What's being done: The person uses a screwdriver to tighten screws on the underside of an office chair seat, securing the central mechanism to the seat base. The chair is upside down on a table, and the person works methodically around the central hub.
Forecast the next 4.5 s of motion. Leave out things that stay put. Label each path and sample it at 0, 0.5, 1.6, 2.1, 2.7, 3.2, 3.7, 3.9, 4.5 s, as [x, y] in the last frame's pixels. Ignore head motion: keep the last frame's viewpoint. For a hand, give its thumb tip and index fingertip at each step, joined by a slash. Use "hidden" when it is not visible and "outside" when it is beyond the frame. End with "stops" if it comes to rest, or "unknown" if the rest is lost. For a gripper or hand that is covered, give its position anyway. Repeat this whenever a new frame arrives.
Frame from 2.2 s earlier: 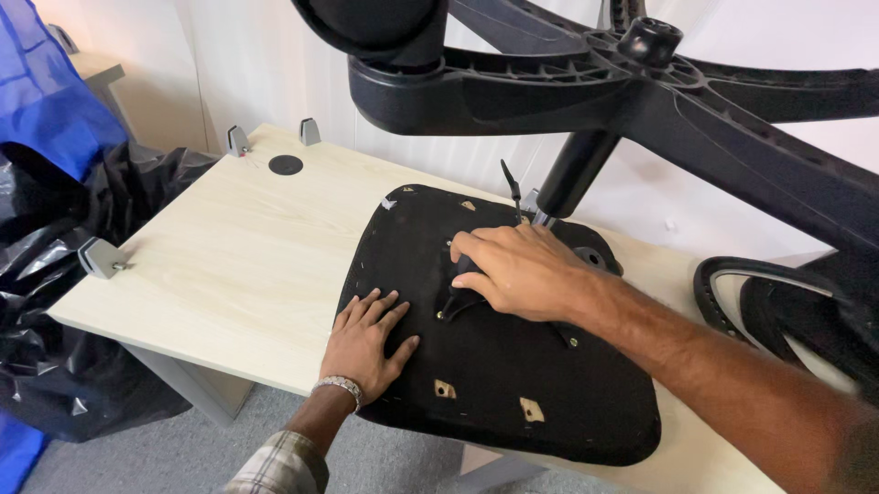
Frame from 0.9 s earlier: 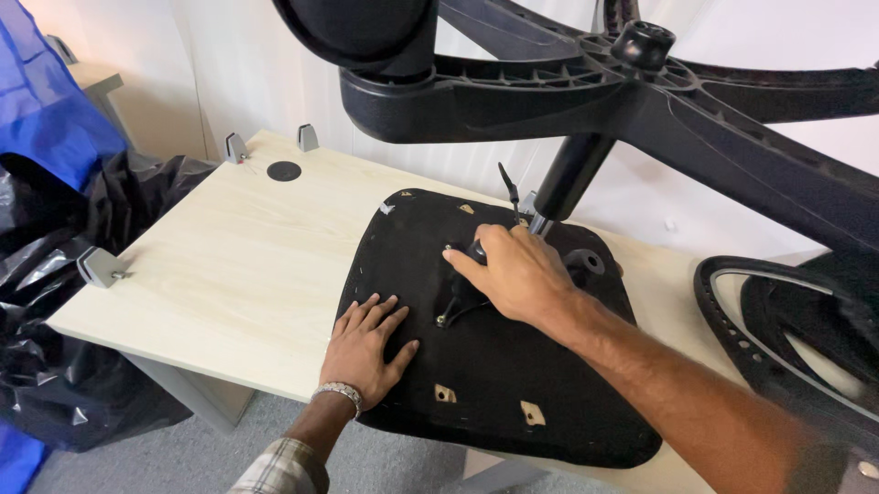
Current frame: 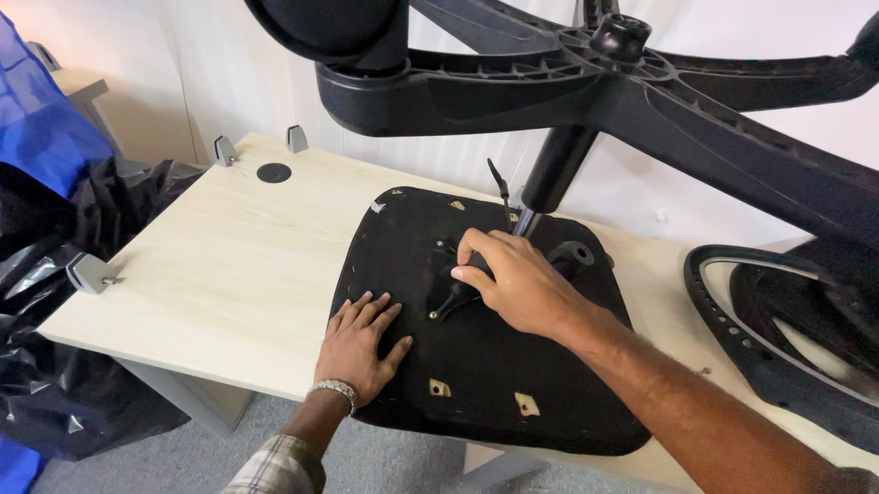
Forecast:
black-handled screwdriver: [477, 263] [490, 266] [456, 266] [448, 264] [449, 267] [445, 267] [447, 257] [447, 266] [456, 256]
left hand: [409, 341]/[396, 304] [410, 341]/[396, 305] [458, 286]/[443, 275] [465, 290]/[437, 272] [467, 298]/[434, 276] [461, 302]/[426, 285] [455, 297]/[429, 283] [462, 296]/[436, 279] [457, 287]/[437, 274]
right hand: [452, 273]/[462, 258] [467, 277]/[509, 286] [453, 255]/[480, 271] [426, 247]/[450, 240] [453, 276]/[430, 258] [461, 268]/[426, 257] [452, 274]/[445, 245] [435, 251]/[474, 245] [457, 258]/[473, 240]

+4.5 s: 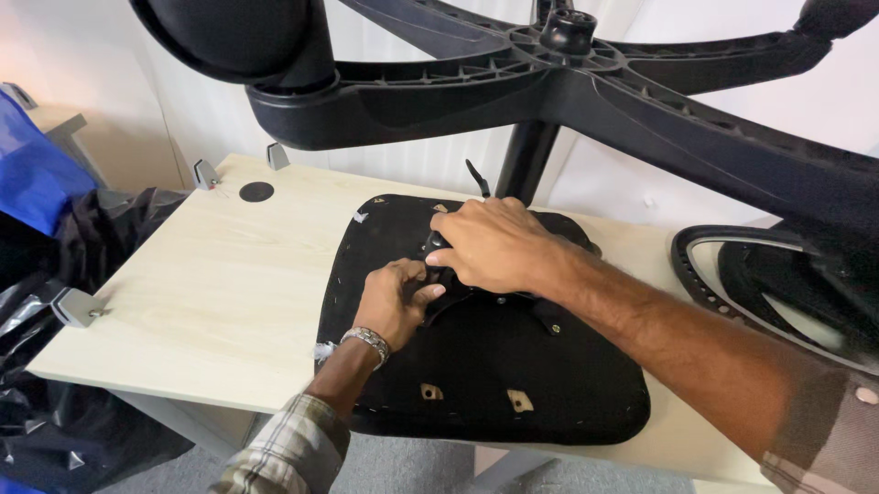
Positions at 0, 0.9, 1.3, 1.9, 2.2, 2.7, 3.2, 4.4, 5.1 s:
black-handled screwdriver: [435, 261] [426, 272] [426, 295] [594, 278] [625, 288] [612, 265] [598, 282] [599, 285] [598, 291]
black office chair seat with wheeled base: [488, 280] [488, 280] [488, 280] [482, 278] [492, 279] [485, 278] [480, 277] [469, 274] [469, 282]
left hand: [441, 291]/[421, 280] [429, 294]/[421, 282] [418, 321]/[414, 303] [438, 380]/[405, 338] [487, 390]/[406, 349] [502, 441]/[414, 337] [441, 431]/[394, 310] [504, 401]/[434, 312] [488, 433]/[437, 313]
right hand: [434, 262]/[450, 244] [420, 272]/[437, 249] [396, 247]/[439, 252] [633, 282]/[615, 310] [640, 289]/[622, 293] [591, 293]/[610, 292] [582, 326]/[606, 324] [594, 304]/[609, 320] [594, 314]/[610, 300]

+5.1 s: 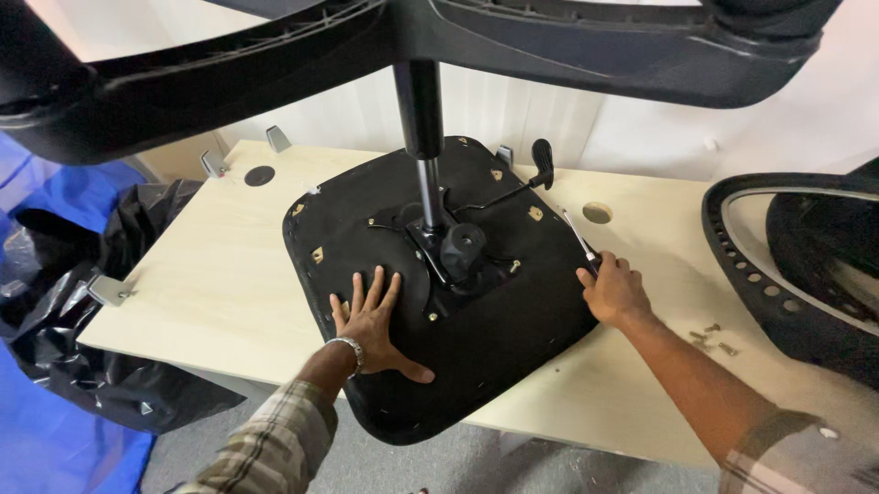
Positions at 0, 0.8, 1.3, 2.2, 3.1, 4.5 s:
black-handled screwdriver: [588, 251] [598, 293] [594, 315] [555, 197] [587, 274] [534, 286]
left hand: [426, 388]/[392, 273] [391, 378]/[399, 260] [401, 345]/[399, 260] [428, 330]/[396, 262] [424, 319]/[402, 269] [397, 318]/[373, 277]
right hand: [581, 275]/[604, 261] [584, 318]/[619, 306] [582, 339]/[614, 336] [491, 138]/[501, 164] [550, 294]/[594, 291] [548, 296]/[550, 282]

